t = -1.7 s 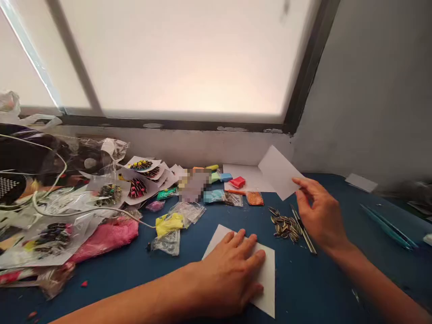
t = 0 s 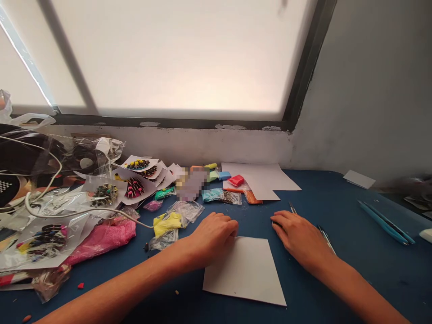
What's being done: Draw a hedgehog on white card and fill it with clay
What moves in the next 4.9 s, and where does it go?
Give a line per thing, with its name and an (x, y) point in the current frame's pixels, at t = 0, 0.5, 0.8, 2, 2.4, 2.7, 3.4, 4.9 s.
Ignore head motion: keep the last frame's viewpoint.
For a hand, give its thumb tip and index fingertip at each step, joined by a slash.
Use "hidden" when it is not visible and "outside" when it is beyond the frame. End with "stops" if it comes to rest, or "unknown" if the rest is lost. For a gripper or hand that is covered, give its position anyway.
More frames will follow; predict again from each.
white rectangular card: (244, 268) (246, 272) (245, 259) stops
left hand: (228, 232)/(228, 241) (230, 233)/(233, 239) (229, 234)/(232, 239) (253, 266)/(257, 239) (252, 264)/(256, 240) (252, 265)/(256, 239) (254, 267)/(258, 239) (260, 272)/(260, 236)
right hand: (273, 222)/(270, 220) (301, 236)/(304, 227) unknown

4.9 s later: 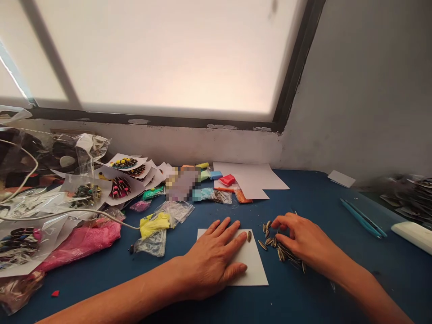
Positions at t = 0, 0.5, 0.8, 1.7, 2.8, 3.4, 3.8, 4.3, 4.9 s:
white rectangular card: (232, 257) (232, 257) (232, 257) (232, 272) (250, 235) (237, 255) (233, 259) (233, 261) (242, 266)
striped sunflower seed: (249, 236) (250, 237) (263, 227) hidden hidden hidden hidden hidden hidden
left hand: (247, 270)/(249, 234) (247, 269)/(244, 231) (243, 266)/(242, 233) (228, 250)/(231, 247) (223, 233)/(228, 209) (248, 271)/(248, 235) (246, 276)/(243, 238) (255, 292)/(256, 248) (241, 255)/(239, 228)
right hand: (276, 233)/(271, 234) (254, 237)/(248, 238) (267, 230)/(266, 239) (251, 238)/(254, 243) (266, 207)/(268, 203) (250, 226)/(247, 226) (277, 216)/(272, 218) (270, 230)/(274, 241) (244, 242)/(242, 252)

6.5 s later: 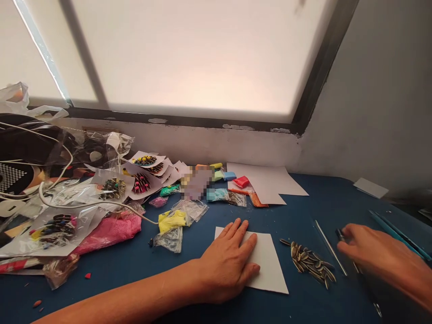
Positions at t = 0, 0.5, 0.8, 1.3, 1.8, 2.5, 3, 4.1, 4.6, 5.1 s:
white rectangular card: (250, 259) (250, 259) (250, 259) (250, 259) (250, 259) (249, 263) (249, 266) (257, 271) (258, 271) (253, 248)
black and clear pen: (355, 265) (294, 244) (283, 241) (280, 234) (283, 239) (285, 239) (284, 257) hidden (289, 255) (300, 250)
left hand: (261, 270)/(258, 238) (268, 288)/(258, 240) (265, 291)/(256, 239) (264, 295)/(253, 240) (250, 292)/(248, 234) (240, 272)/(248, 237) (225, 203)/(225, 211) (232, 250)/(235, 238) (231, 250)/(236, 238) (234, 229)/(236, 233)
right hand: (346, 242)/(349, 247) (288, 214)/(286, 227) (267, 237)/(271, 244) (270, 227)/(274, 240) (257, 233)/(258, 248) (259, 235)/(254, 253) (260, 240)/(254, 242) unknown

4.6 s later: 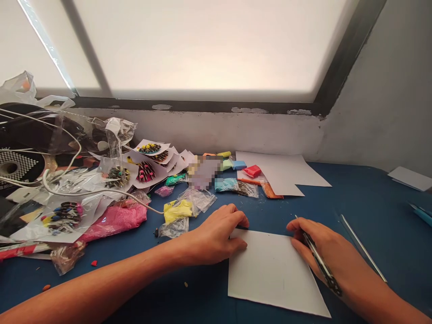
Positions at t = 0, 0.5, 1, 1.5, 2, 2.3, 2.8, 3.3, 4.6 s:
white rectangular card: (273, 270) (269, 245) (268, 240) (267, 252) (267, 267) (265, 268) (262, 269) (266, 247) (270, 264)
black and clear pen: (319, 258) (342, 257) (349, 258) (317, 257) (310, 258) (307, 260) (335, 241) (337, 260) (306, 260)
left hand: (243, 245)/(248, 232) (246, 222)/(248, 227) (248, 215)/(245, 219) (250, 222)/(248, 217) (253, 229)/(257, 233) (255, 226)/(257, 227) (239, 226)/(251, 231) (242, 213)/(252, 218) (280, 292)/(278, 239)
right hand: (291, 236)/(288, 236) (304, 225)/(300, 225) (304, 224)/(301, 222) (298, 231)/(290, 236) (302, 237)/(288, 237) (295, 237)/(285, 240) (320, 225)/(306, 222) (291, 228)/(289, 233) (294, 237)/(282, 232)

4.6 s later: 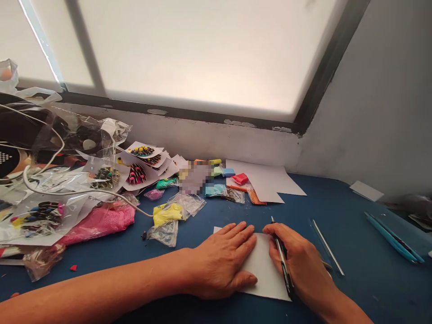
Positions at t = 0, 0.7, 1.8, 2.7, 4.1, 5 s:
black and clear pen: (282, 257) (298, 231) (328, 229) (314, 235) (284, 237) (294, 237)
left hand: (259, 287)/(260, 240) (260, 289)/(263, 250) (257, 281)/(252, 231) (240, 285)/(243, 229) (240, 278)/(239, 222) (241, 278)/(241, 223)
right hand: (273, 237)/(264, 233) (269, 221)/(263, 232) (287, 214)/(280, 217) (283, 216)/(270, 218) (266, 226)/(255, 242) (274, 226)/(263, 239)

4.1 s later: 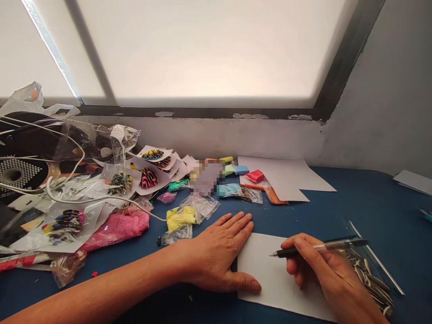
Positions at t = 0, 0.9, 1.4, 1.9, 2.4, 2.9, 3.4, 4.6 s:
black and clear pen: (319, 248) (331, 247) (322, 246) (312, 246) (303, 245) (300, 243) (291, 240) (286, 238)
left hand: (265, 296)/(258, 226) (267, 295)/(261, 228) (271, 297)/(261, 229) (252, 280)/(257, 227) (245, 240)/(248, 243) (247, 242)/(248, 242) (262, 295)/(268, 244) (263, 300)/(258, 221)
right hand: (293, 233)/(280, 250) (303, 233)/(290, 247) unknown

